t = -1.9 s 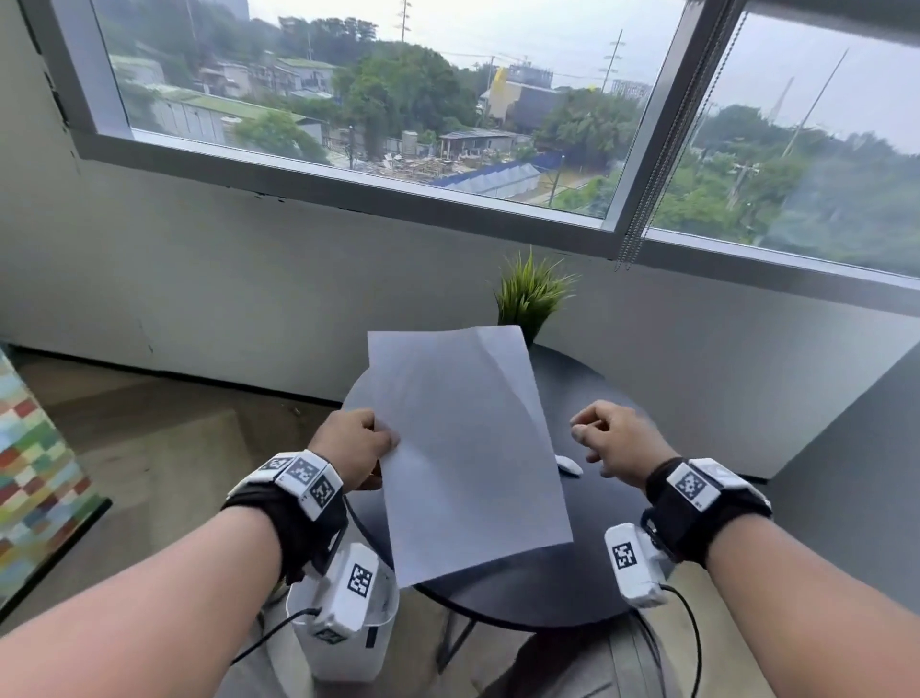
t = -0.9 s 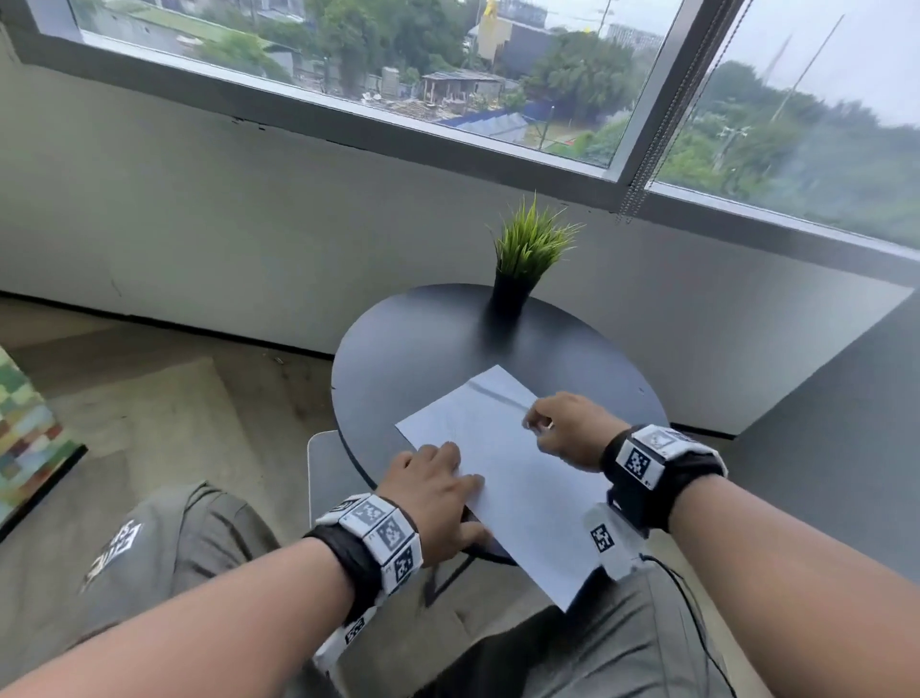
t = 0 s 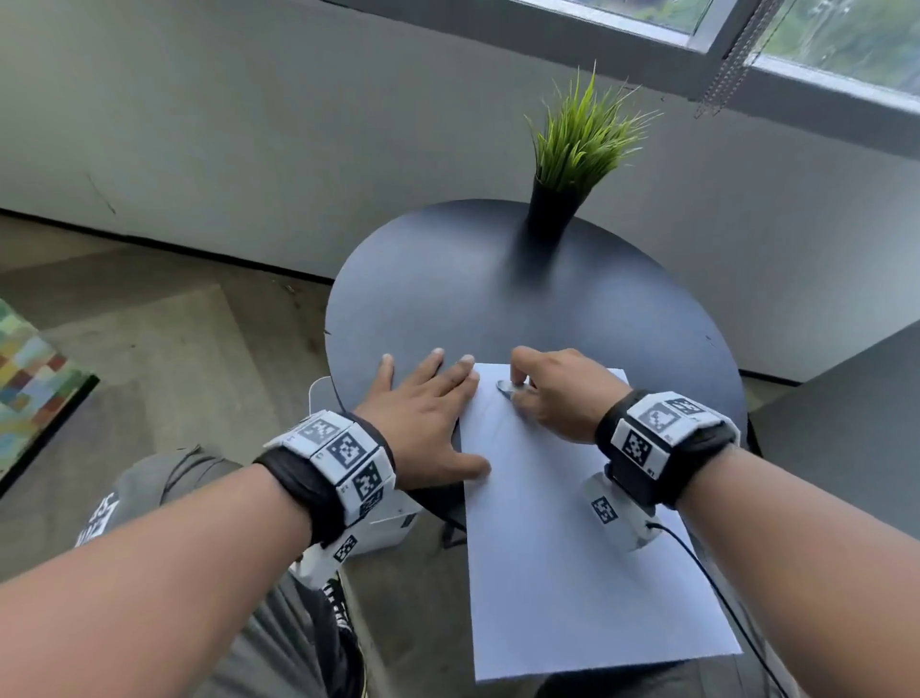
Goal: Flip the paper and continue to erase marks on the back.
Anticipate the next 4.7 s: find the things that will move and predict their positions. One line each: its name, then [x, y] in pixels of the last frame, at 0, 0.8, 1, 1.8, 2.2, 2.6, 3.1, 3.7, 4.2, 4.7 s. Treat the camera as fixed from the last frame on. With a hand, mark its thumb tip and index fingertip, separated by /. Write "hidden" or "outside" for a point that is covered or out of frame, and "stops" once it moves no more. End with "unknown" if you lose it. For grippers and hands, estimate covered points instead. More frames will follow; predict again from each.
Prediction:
small white eraser: [505, 387] hidden hidden [490, 400] [498, 398] [506, 396] [516, 394] [513, 399] [534, 381] [538, 379]
left hand: [492, 465]/[475, 367] [491, 482]/[473, 367] [491, 482]/[473, 366] [490, 495]/[471, 368] [490, 498]/[472, 368] [484, 507]/[472, 370] [488, 513]/[480, 374] [490, 512]/[488, 378] [499, 506]/[488, 380] [504, 499]/[493, 375]
right hand: [513, 386]/[522, 383] [482, 441]/[470, 425] [497, 407]/[490, 392] [503, 399]/[506, 399] [506, 406]/[511, 400] [494, 488]/[482, 486] [527, 391]/[537, 394] [528, 399]/[534, 400] [534, 376]/[549, 385] [496, 444]/[495, 423]

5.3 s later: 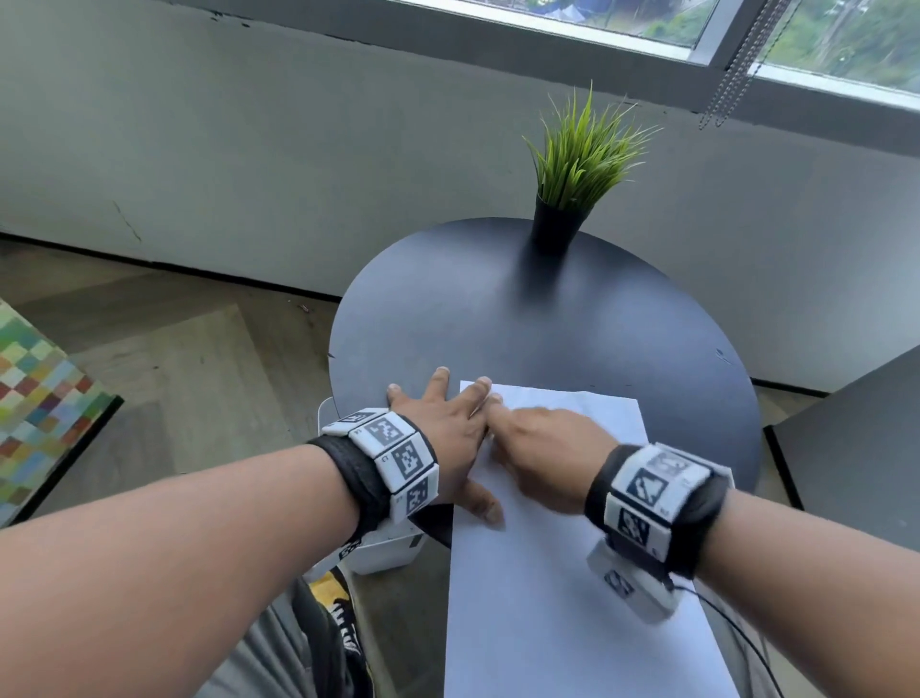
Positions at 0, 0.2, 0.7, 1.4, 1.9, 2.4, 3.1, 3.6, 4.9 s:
white sheet of paper: [568, 540] [569, 541] [569, 536] [570, 535] [571, 534] [570, 535] [571, 530] [571, 539] [621, 492]
small white eraser: [544, 395] [546, 394] [512, 438] hidden hidden hidden hidden hidden [563, 448]
left hand: [508, 520]/[495, 393] [510, 519]/[495, 394] [508, 518]/[503, 396] [509, 518]/[505, 397] [511, 521]/[511, 401] [512, 519]/[513, 400] [513, 522]/[523, 408] [531, 539]/[513, 405] [522, 497]/[513, 393]
right hand: [506, 442]/[498, 413] [550, 392]/[569, 394] [520, 438]/[526, 432] [532, 452]/[513, 436] [571, 420]/[573, 416] [524, 473]/[504, 452] [540, 481]/[540, 476] [539, 493]/[522, 476] [569, 457]/[570, 448]

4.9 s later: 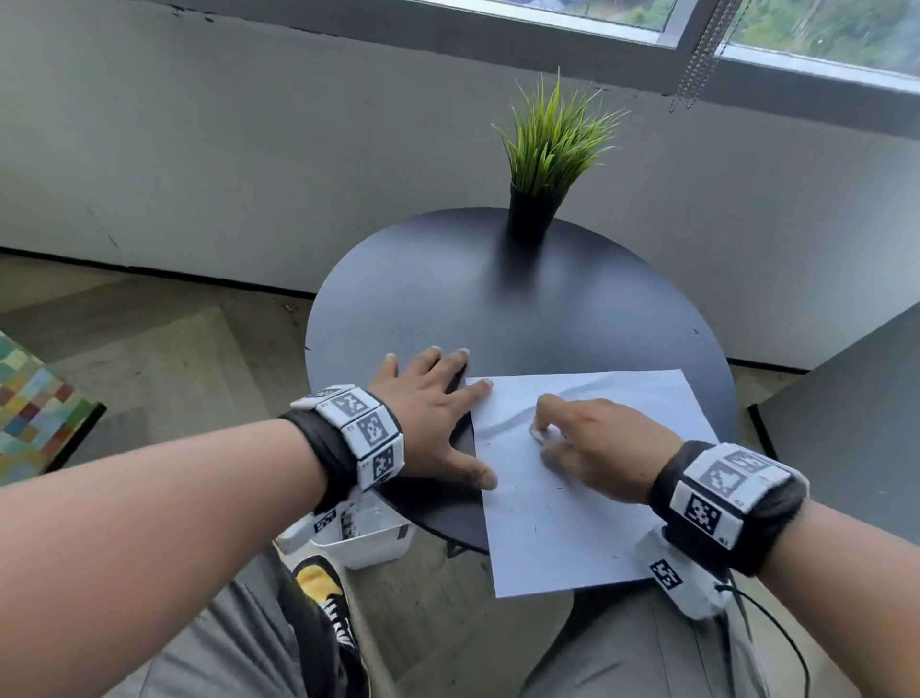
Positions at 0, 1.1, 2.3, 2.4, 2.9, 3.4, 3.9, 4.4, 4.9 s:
white sheet of paper: [597, 472] [606, 474] [607, 479] [609, 477] [608, 476] [607, 480] [606, 496] stops
small white eraser: [539, 432] hidden hidden hidden [505, 410] [506, 406] [508, 401] [509, 397] [517, 393]
left hand: [499, 481]/[490, 381] [496, 495]/[494, 372] [493, 499]/[493, 371] [494, 497]/[494, 370] [491, 497]/[497, 370] [494, 503]/[500, 374] [486, 503]/[500, 374] stops
right hand: [545, 440]/[547, 431] [501, 454]/[490, 447] [513, 477]/[514, 476] [514, 456]/[516, 453] [514, 412]/[516, 403] [520, 435]/[509, 430] [513, 478]/[512, 473] [524, 409]/[522, 401] [517, 498]/[511, 492]

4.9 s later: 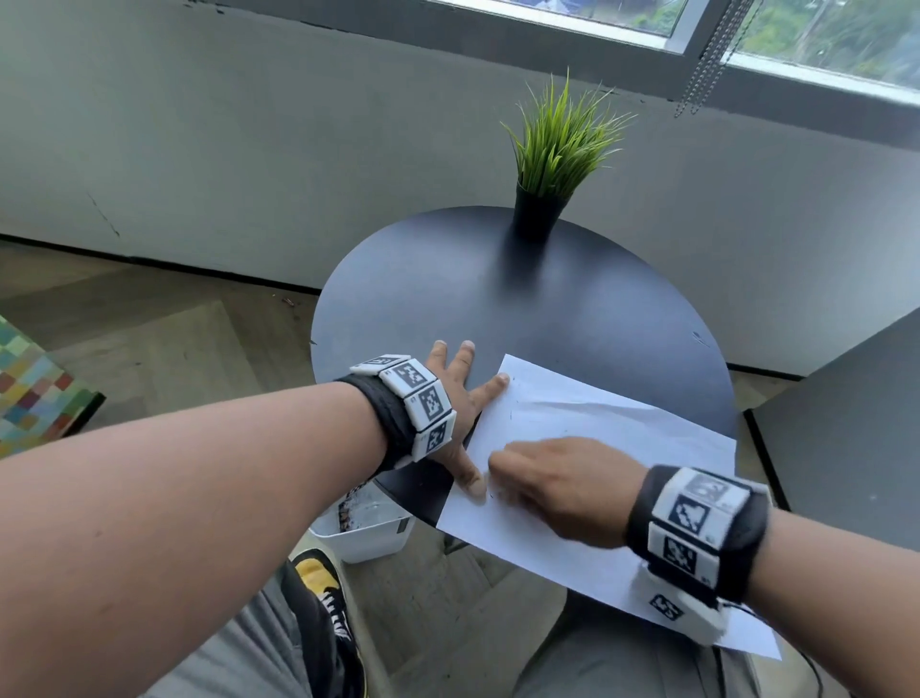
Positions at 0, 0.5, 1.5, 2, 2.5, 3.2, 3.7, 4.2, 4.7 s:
white sheet of paper: [607, 489] [577, 457] [575, 455] [562, 462] [499, 497] [498, 491] [498, 489] [499, 486] [499, 461]
small white eraser: [523, 389] [532, 386] [567, 398] [584, 404] hidden hidden [545, 391] [514, 492] [540, 433]
left hand: [484, 496]/[504, 369] [481, 492]/[508, 383] [480, 487]/[516, 378] [467, 482]/[515, 385] [490, 505]/[513, 380] [486, 498]/[520, 375] [487, 498]/[525, 373] [488, 496]/[526, 369] [504, 501]/[528, 381]
right hand: [520, 491]/[514, 486] [535, 389]/[542, 387] [549, 441]/[557, 437] [585, 404]/[605, 410] [530, 468]/[543, 459] [531, 449]/[528, 444] [550, 400]/[556, 396] [534, 505]/[533, 497] [548, 441]/[550, 433]

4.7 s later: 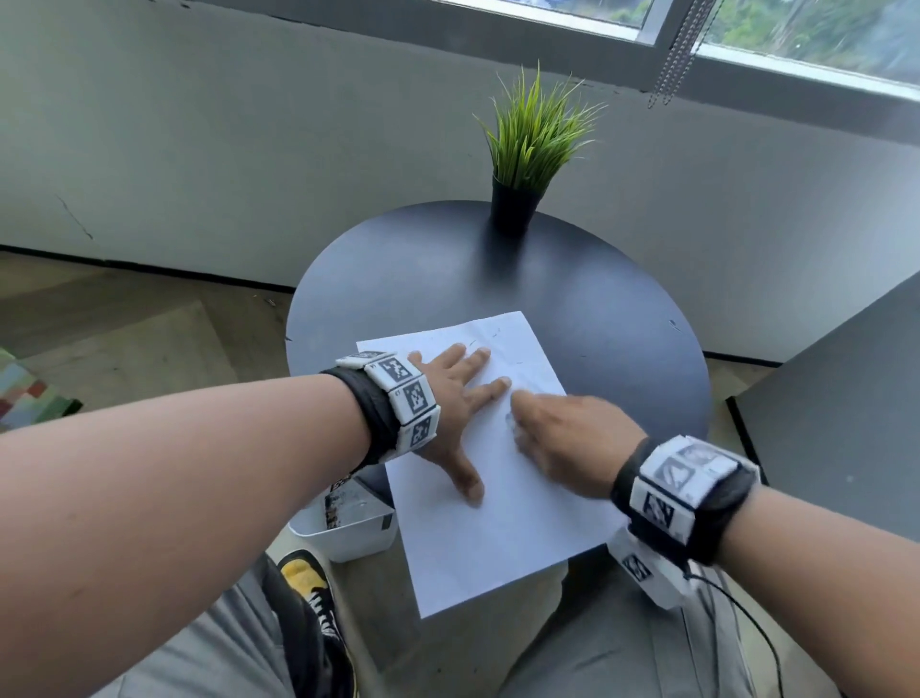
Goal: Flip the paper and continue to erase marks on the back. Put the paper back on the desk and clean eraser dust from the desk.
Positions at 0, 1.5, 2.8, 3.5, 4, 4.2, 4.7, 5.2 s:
white sheet of paper: [477, 453] [453, 471] [502, 318] [453, 307] [495, 321] [492, 322] [486, 290] [473, 275]
small white eraser: [513, 423] [635, 418] [635, 418] [635, 418] [622, 385] [622, 395] [598, 303] [567, 292]
left hand: [481, 493]/[505, 373] [356, 429]/[320, 454] [391, 329]/[400, 338] [380, 355]/[386, 357] [445, 354]/[429, 365] [444, 362]/[464, 330] [429, 328]/[465, 312] [429, 322]/[458, 307]
right hand: [525, 432]/[527, 423] [543, 459]/[541, 427] [613, 302]/[619, 327] [632, 399]/[617, 377] [623, 384]/[619, 379] [618, 402]/[610, 390] [597, 314]/[580, 309] [608, 326]/[621, 316]

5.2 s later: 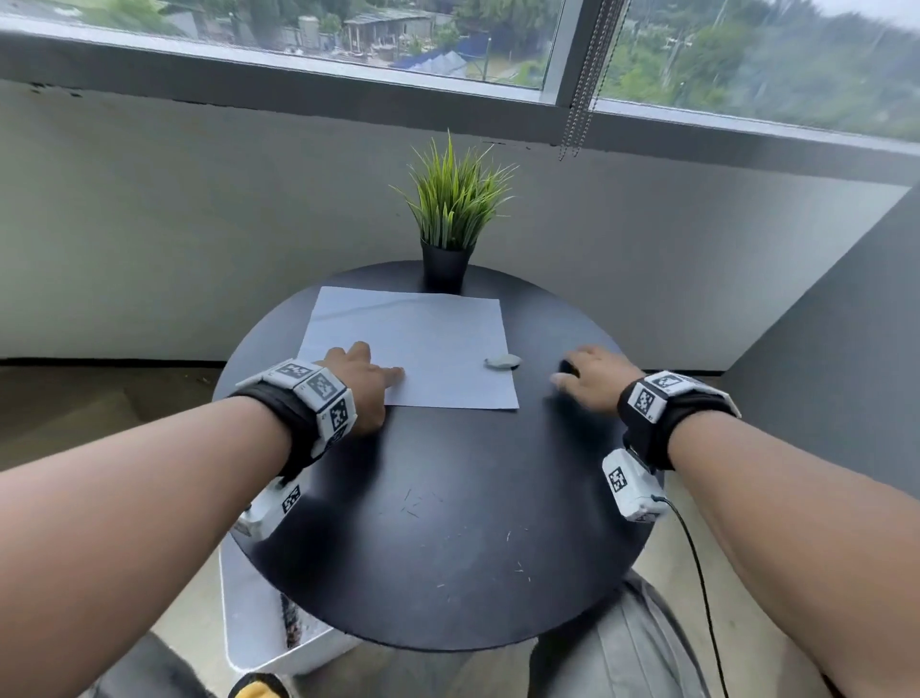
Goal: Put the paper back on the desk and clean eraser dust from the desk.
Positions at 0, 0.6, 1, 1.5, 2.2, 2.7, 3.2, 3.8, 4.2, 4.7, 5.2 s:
white sheet of paper: [408, 347] [405, 338] [427, 323] [427, 358] [468, 356] [480, 350] stops
left hand: [369, 400]/[400, 376] [395, 396]/[400, 373] [393, 384]/[422, 356] [388, 456]/[380, 388] [395, 403]/[426, 383] [371, 429]/[355, 380] [380, 625]/[392, 520] [431, 488]/[423, 475] [446, 511]/[452, 474] [391, 634]/[404, 465] [389, 557]/[401, 488]
right hand: [554, 375]/[565, 361] [501, 489]/[496, 423] [480, 486]/[447, 442] [449, 518]/[430, 456] [476, 468]/[470, 448] [396, 515]/[387, 455] [462, 498]/[475, 441] [458, 533]/[445, 470] [496, 549]/[492, 463] [438, 584]/[480, 495] [432, 583]/[455, 499]

